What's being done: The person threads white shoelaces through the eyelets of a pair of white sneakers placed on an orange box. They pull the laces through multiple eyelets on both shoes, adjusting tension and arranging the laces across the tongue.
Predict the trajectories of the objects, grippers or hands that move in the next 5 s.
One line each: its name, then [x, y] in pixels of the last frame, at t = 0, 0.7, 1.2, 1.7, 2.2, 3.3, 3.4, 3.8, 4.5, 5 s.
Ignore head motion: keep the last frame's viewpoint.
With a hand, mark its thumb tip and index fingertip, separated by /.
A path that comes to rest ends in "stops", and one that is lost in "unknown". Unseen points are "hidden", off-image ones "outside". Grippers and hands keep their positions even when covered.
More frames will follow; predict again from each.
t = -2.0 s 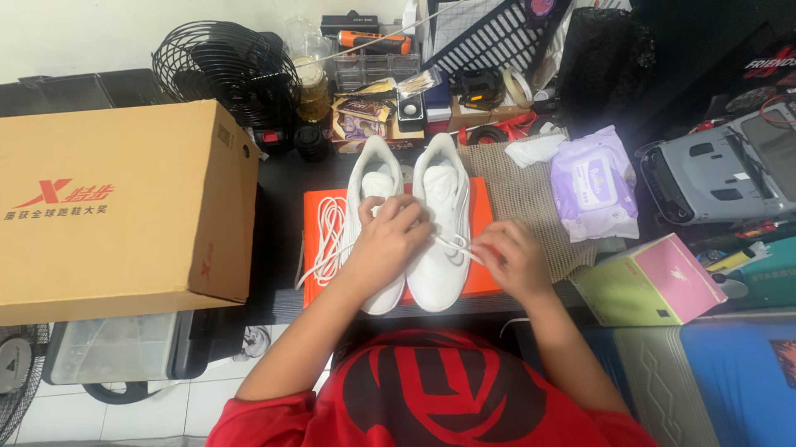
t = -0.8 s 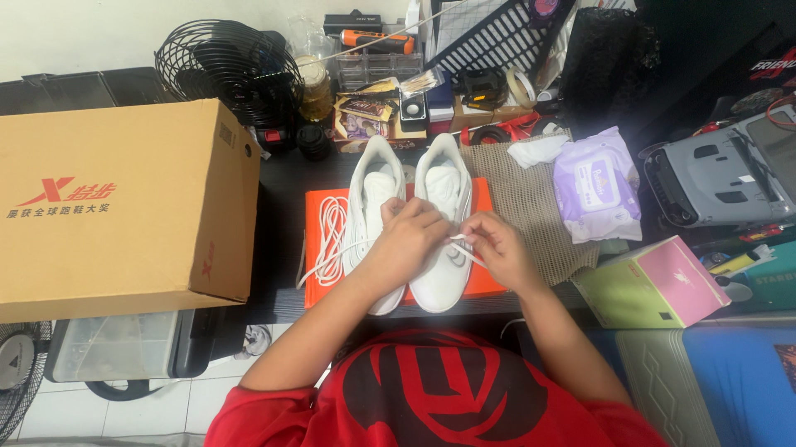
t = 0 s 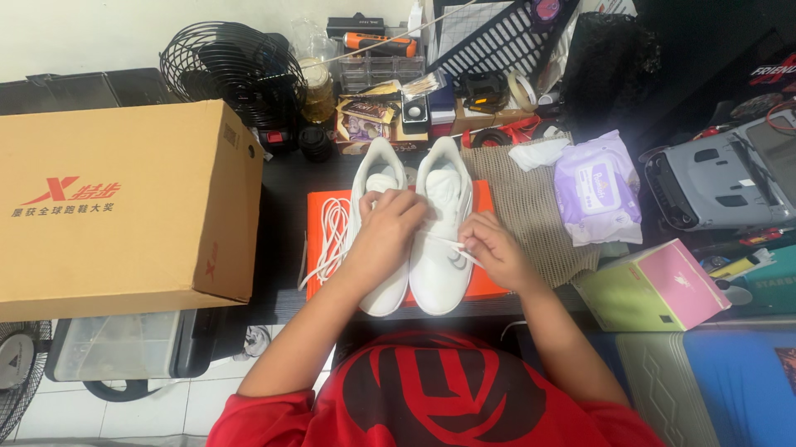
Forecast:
white shoelace: [443, 241] [444, 240] [444, 239] [440, 232] [457, 246] [475, 248] [480, 250] [492, 265] [451, 262] [441, 260]
left hand: [412, 228]/[426, 218] [415, 234]/[421, 228] [402, 220]/[406, 218] [385, 210]/[392, 208] [428, 246]/[432, 234] [452, 255]/[454, 242] [463, 259]/[464, 240] [471, 270]/[483, 252] [447, 268]/[450, 252] [446, 265]/[443, 254]
right hand: [465, 242]/[467, 246] [459, 218]/[451, 201] [455, 218]/[454, 201] [455, 217]/[455, 203] [472, 251]/[472, 244] [510, 260]/[503, 269] [511, 263]/[503, 271] [507, 265]/[493, 277] [461, 256]/[458, 253] [445, 260]/[451, 258]

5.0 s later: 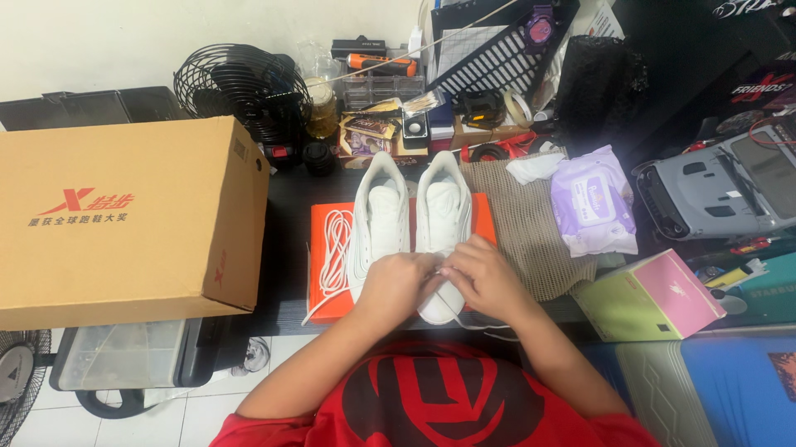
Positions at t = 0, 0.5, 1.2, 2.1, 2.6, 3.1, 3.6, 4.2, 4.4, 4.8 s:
white shoelace: [440, 271] [448, 276] [447, 264] [452, 257] [460, 259] stops
left hand: [445, 276]/[442, 265] [444, 285]/[444, 284] [429, 267]/[438, 279] [452, 280]/[446, 286] [455, 280]/[447, 284] [449, 282]/[445, 289] [453, 282]/[452, 282] [453, 284]/[448, 292] stops
right hand: [444, 272]/[450, 270] [454, 272]/[457, 275] [467, 262]/[461, 270] [461, 278]/[464, 283] [477, 270]/[478, 278] [478, 274]/[471, 276] [482, 271]/[483, 281] [466, 278]/[467, 285] [480, 272]/[482, 280] [471, 285]/[466, 279]

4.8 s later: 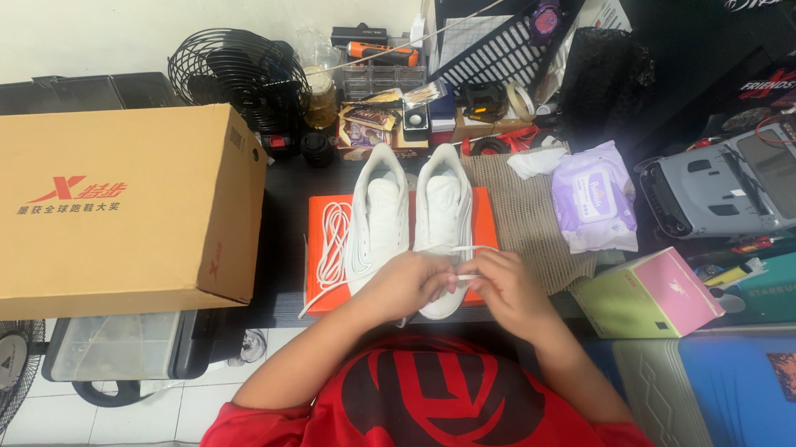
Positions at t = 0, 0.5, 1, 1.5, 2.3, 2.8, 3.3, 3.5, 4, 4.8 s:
white shoelace: [463, 250] [462, 251] [460, 250] [454, 278] [454, 281] [453, 279] [453, 272] [449, 276] [447, 282] [447, 291]
left hand: [454, 277]/[447, 289] [443, 276]/[438, 290] [444, 282]/[442, 290] [451, 277]/[449, 279] [446, 284]/[446, 288] [443, 279]/[443, 283] [428, 273]/[428, 279] [438, 277]/[441, 276] [426, 291]/[443, 285] [442, 323]/[452, 322]
right hand: [473, 282]/[468, 276] [484, 272]/[484, 280] [478, 277]/[478, 282] [464, 280]/[462, 280] [463, 279]/[463, 282] [467, 274]/[462, 274] [478, 264]/[481, 272] [457, 277]/[457, 276] [471, 279]/[454, 278] [452, 296]/[443, 285]

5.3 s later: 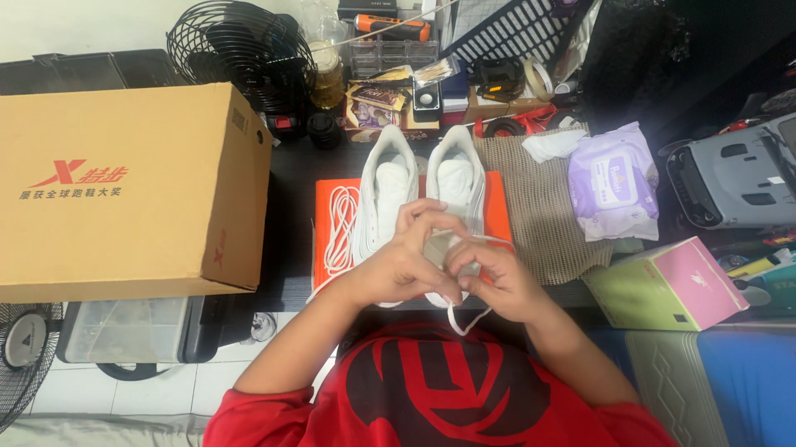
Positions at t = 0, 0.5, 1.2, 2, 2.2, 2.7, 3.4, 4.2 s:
white shoelace: [451, 304] [447, 292] [438, 260] [438, 246] [440, 240] stops
left hand: [446, 302]/[455, 301] [441, 290]/[449, 285] [436, 264]/[429, 259] [431, 250]/[426, 245] [418, 237]/[415, 233] [419, 236]/[413, 235] [421, 238]/[415, 233] [427, 232]/[423, 230]
right hand: [457, 282]/[456, 275] [456, 281]/[457, 282] [446, 262]/[450, 257] [447, 246]/[453, 241] [457, 227]/[457, 221] [448, 234]/[442, 220] [448, 234]/[439, 221] [444, 227]/[438, 218]

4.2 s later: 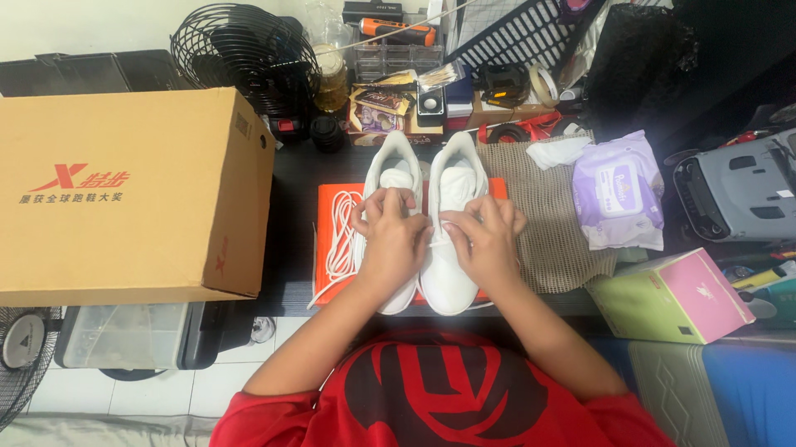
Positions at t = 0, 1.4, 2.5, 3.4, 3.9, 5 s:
white shoelace: [438, 241] [441, 238] [466, 229] [479, 264] [496, 280] [467, 237]
left hand: [430, 233]/[425, 230] [431, 235]/[428, 219] [420, 233]/[443, 206] [445, 305]/[448, 291] [452, 330]/[459, 306] [429, 232]/[441, 222]
right hand: [447, 228]/[441, 219] [458, 223]/[452, 215] [507, 214]/[509, 211] [506, 333]/[502, 326] [541, 238]/[539, 225] [487, 219]/[490, 217]

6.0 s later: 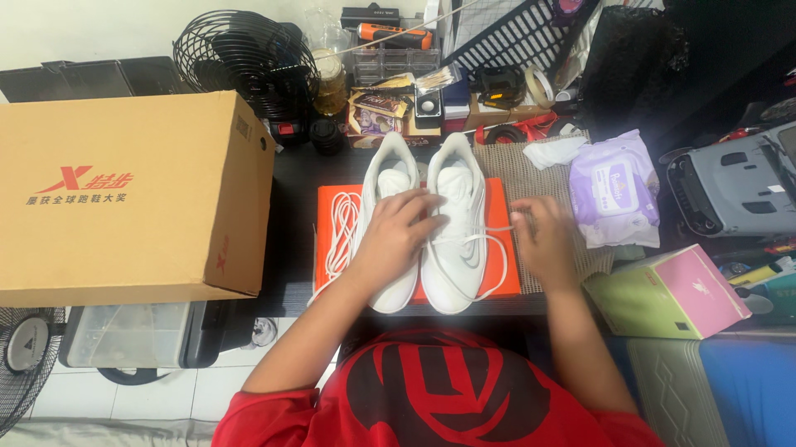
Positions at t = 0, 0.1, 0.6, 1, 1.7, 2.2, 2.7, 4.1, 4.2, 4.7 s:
white shoelace: [470, 237] [475, 238] [463, 243] [462, 242] [465, 241] [463, 242] [463, 243] [450, 242] stops
left hand: [424, 234]/[446, 217] [445, 246]/[457, 223] [420, 347]/[418, 318] [444, 253]/[439, 224] [423, 231]/[442, 216] [424, 231]/[442, 217] [429, 233]/[438, 220] [425, 231]/[438, 220] [424, 231]/[439, 219] [437, 224]/[440, 205]
right hand: [517, 215]/[518, 208] [497, 222]/[500, 220] [475, 233]/[484, 229] [473, 235]/[483, 228] [486, 225]/[484, 225] [475, 225]/[477, 231] [486, 221]/[489, 225] [474, 229]/[481, 222] [470, 230]/[478, 224] [469, 233]/[477, 229]

